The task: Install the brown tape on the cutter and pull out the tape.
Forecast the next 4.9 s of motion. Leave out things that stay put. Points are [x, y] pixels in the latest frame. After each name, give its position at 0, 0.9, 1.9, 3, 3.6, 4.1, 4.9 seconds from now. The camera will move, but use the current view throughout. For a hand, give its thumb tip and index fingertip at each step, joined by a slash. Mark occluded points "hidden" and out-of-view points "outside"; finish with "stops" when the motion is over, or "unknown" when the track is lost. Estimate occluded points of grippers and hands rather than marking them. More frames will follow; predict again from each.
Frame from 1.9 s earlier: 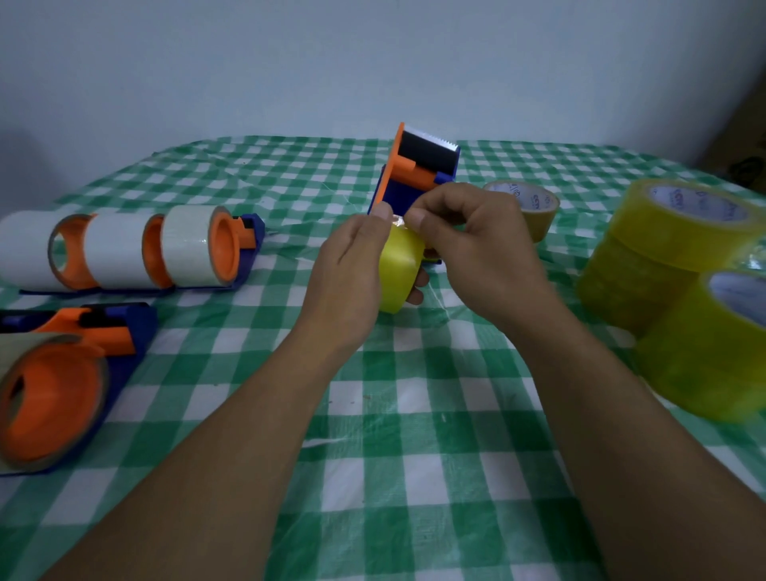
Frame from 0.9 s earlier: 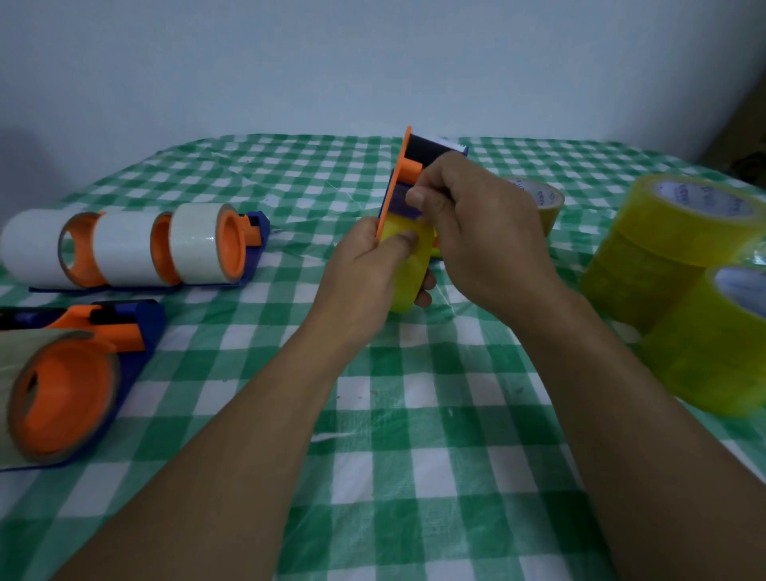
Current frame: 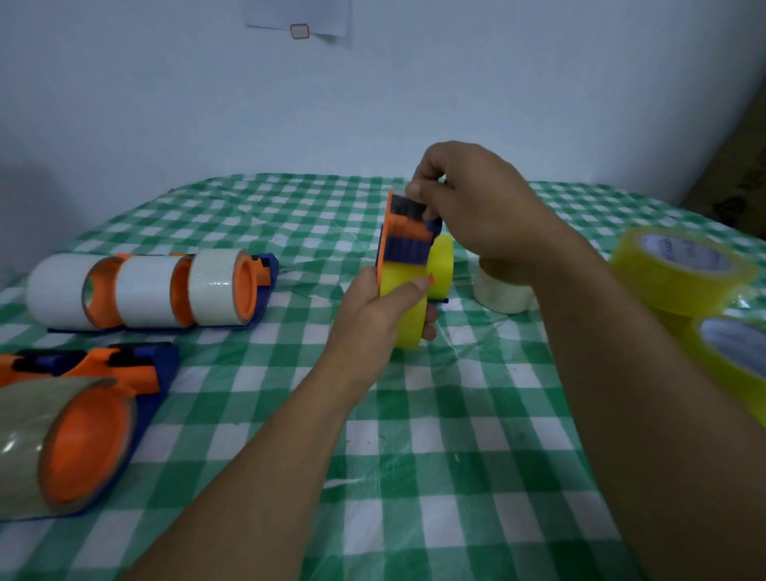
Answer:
orange and blue tape dispenser with yellow roll: [407, 266] [415, 269] [398, 279] [382, 277] [387, 277] stops
left hand: [417, 285]/[422, 275] [428, 313]/[429, 280] [389, 251]/[420, 276] [380, 252]/[404, 283] [372, 253]/[405, 276] [404, 260]/[408, 286] [407, 263]/[409, 286]
right hand: [408, 182]/[418, 198] [440, 160]/[441, 178] [400, 176]/[403, 197] [402, 186]/[408, 205] [392, 172]/[399, 195] [391, 173]/[398, 193] [394, 172]/[402, 190]

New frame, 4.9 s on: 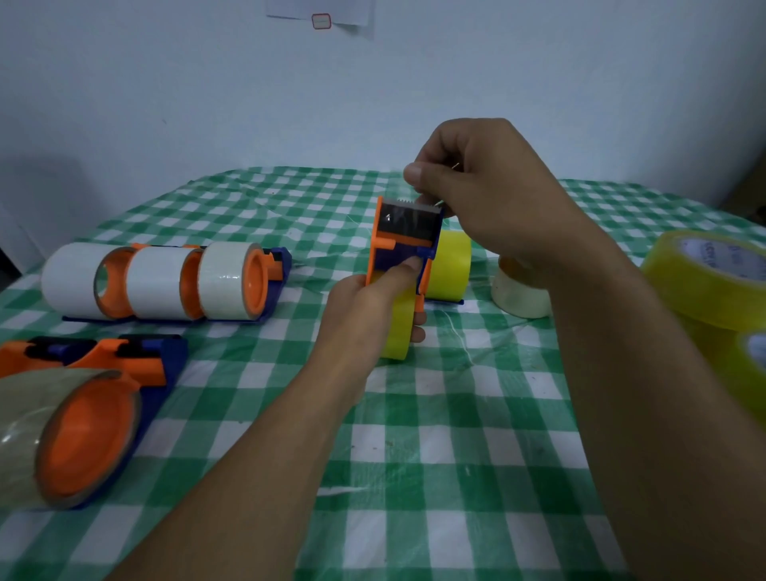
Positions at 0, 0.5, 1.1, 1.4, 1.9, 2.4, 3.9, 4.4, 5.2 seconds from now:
orange and blue tape dispenser with yellow roll: [402, 276] [413, 273] [418, 277] [426, 279] [434, 275] [441, 281] [439, 308] [435, 311] [434, 289]
left hand: [423, 262]/[424, 287] [434, 279]/[438, 291] [436, 294]/[440, 298] [438, 310]/[443, 300] [394, 321]/[427, 301] [411, 315]/[437, 297] [410, 322]/[438, 296] [409, 325]/[440, 297] [405, 311]/[425, 280]
right hand: [412, 166]/[420, 185] [437, 150]/[440, 173] [456, 151]/[465, 185] [465, 142]/[467, 165] [462, 123]/[466, 146] [470, 122]/[472, 145] [473, 155]/[451, 166] [441, 172]/[448, 168] [421, 209]/[417, 201]

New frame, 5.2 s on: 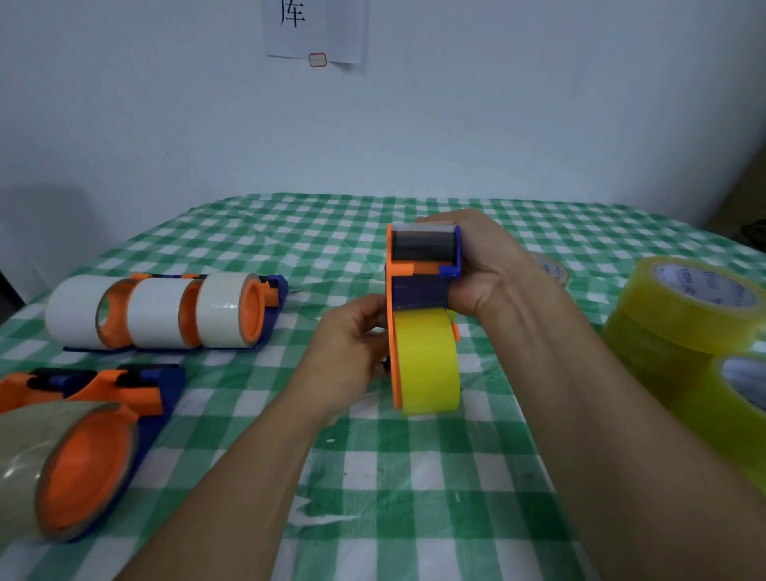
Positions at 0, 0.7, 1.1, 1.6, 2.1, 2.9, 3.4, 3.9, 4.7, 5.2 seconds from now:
orange and blue tape dispenser with yellow roll: [424, 315] [409, 293] [365, 272] [377, 277] [381, 284] [387, 285] stops
small scrap of clear tape: hidden hidden [489, 185] [509, 159] [516, 154] [511, 155] [495, 161] [428, 193] [437, 333] [431, 348]
left hand: [396, 337]/[414, 307] [390, 321]/[408, 301] [353, 308]/[358, 296] [343, 298]/[368, 291] [358, 299]/[363, 293] [361, 293]/[368, 289] [353, 296]/[364, 290] [364, 193]/[382, 228] [421, 308]/[425, 309] [436, 337]/[434, 330]
right hand: [409, 240]/[405, 234] [411, 248]/[402, 240] [478, 172]/[490, 172] [495, 142]/[512, 146] [501, 137]/[513, 140] [495, 137]/[504, 140] [481, 144]/[492, 147] [427, 187]/[451, 183] [448, 350]/[442, 329] [440, 353]/[452, 342]

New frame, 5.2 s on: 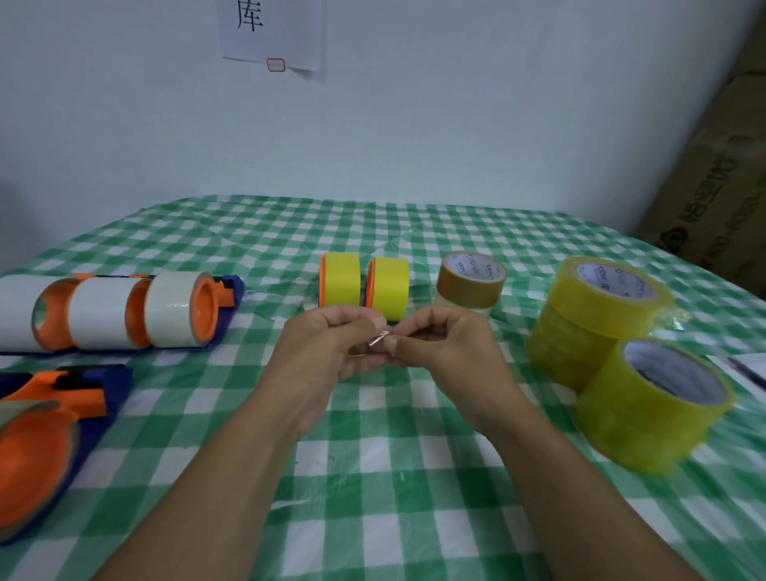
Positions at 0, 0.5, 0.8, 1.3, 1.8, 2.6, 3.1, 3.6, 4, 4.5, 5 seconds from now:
small scrap of clear tape: [378, 340] [379, 334] [386, 338] [390, 335] [396, 342] [387, 324] [376, 342] [402, 333] hidden hidden hidden
left hand: [382, 329]/[381, 324] [376, 327]/[363, 313] [387, 332]/[378, 325] [384, 340]/[379, 323] [395, 340]/[391, 329] [381, 330]/[389, 315] [379, 339]/[394, 331] [394, 327]/[415, 340] [431, 357]/[440, 360] [466, 416]/[470, 415] [448, 423]/[454, 421]
right hand: [386, 344]/[397, 334] [389, 342]/[387, 329] [386, 337]/[402, 340] [393, 342]/[400, 334] [396, 342]/[404, 344] [394, 329]/[380, 318] [378, 344]/[379, 341] [402, 330]/[422, 350] [486, 390]/[492, 392] [536, 455]/[551, 468] [534, 453]/[561, 468]

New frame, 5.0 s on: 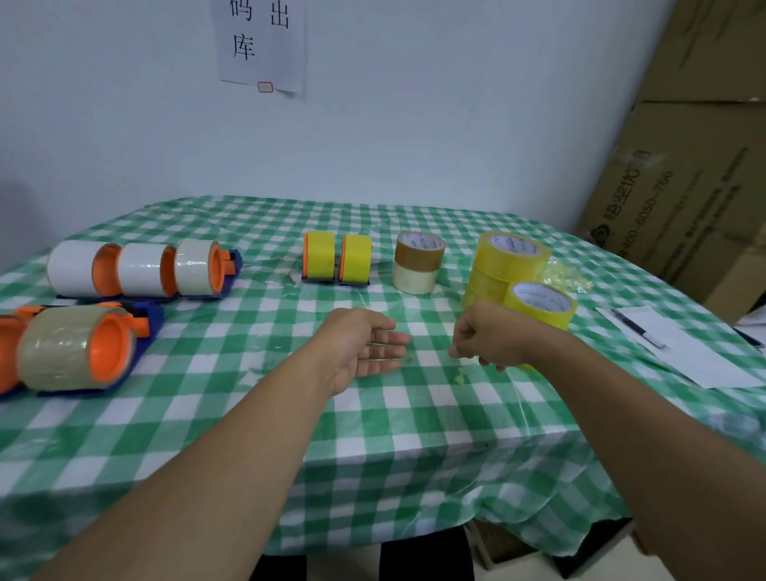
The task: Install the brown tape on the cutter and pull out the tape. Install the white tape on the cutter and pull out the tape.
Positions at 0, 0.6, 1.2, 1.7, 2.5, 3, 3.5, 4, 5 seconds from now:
orange and blue tape dispenser: [217, 270] [217, 270] [217, 270] [212, 258] [255, 188] [320, 191] [334, 222] [341, 229] [342, 228]
off-white tape roll: [196, 267] [196, 267] [196, 267] [193, 259] [257, 214] [314, 227] [329, 256] [335, 262] [339, 264]
left hand: [391, 326]/[396, 329] [335, 303]/[342, 304] [210, 276]/[216, 273] [201, 282]/[201, 277] [229, 168]/[252, 184] [297, 189]/[327, 194] [314, 224]/[344, 233] [318, 240]/[340, 238] [325, 243]/[343, 237]
right hand: [452, 352]/[468, 359] [379, 308]/[394, 317] [225, 263]/[233, 268] [193, 265]/[204, 271] [266, 235]/[260, 228] [345, 201]/[320, 227] [348, 215]/[335, 245] [349, 223]/[329, 249] [349, 228]/[334, 251]

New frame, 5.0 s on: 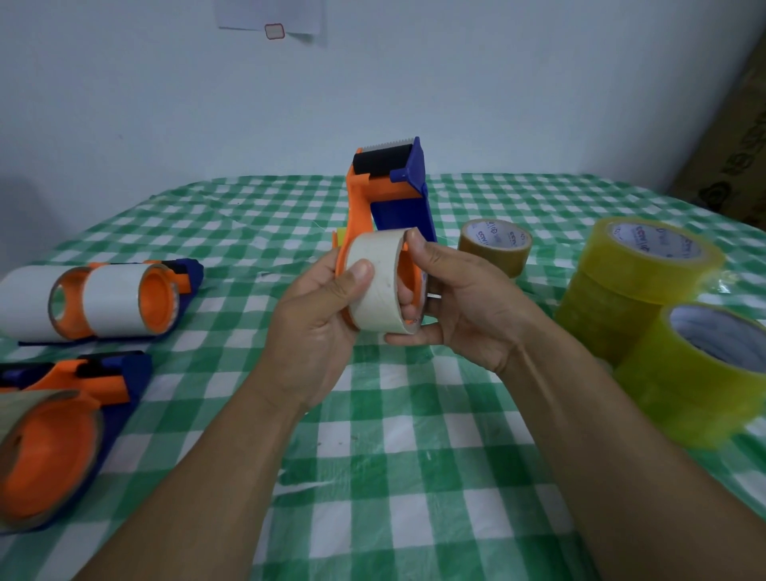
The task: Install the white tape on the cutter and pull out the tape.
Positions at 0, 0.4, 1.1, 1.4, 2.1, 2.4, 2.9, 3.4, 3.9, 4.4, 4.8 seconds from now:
orange and blue tape dispenser: [387, 228] [385, 225] [373, 231] [368, 221] [362, 234] [366, 235] [360, 230] [355, 229] [350, 229] [352, 234] [353, 237]
off-white tape roll: [384, 280] [387, 280] [374, 286] [370, 279] [365, 289] [369, 290] [371, 286] [376, 284] [462, 220] [494, 211] [495, 215]
left hand: [365, 265]/[392, 249] [367, 267]/[392, 246] [331, 240]/[368, 250] [328, 234]/[362, 244] [317, 239]/[353, 252] [319, 236]/[355, 256] [318, 235]/[354, 263] [319, 235]/[351, 269] [311, 232]/[354, 258] [347, 251]/[363, 249] [347, 252]/[364, 251]
right hand: [401, 237]/[377, 268] [405, 243]/[381, 261] [343, 293]/[378, 250] [345, 339]/[367, 231] [346, 351]/[366, 236] [356, 277]/[378, 261] [362, 282]/[377, 259] [365, 283]/[376, 264] [449, 221]/[478, 183] [459, 212]/[503, 204] [468, 217]/[507, 205]

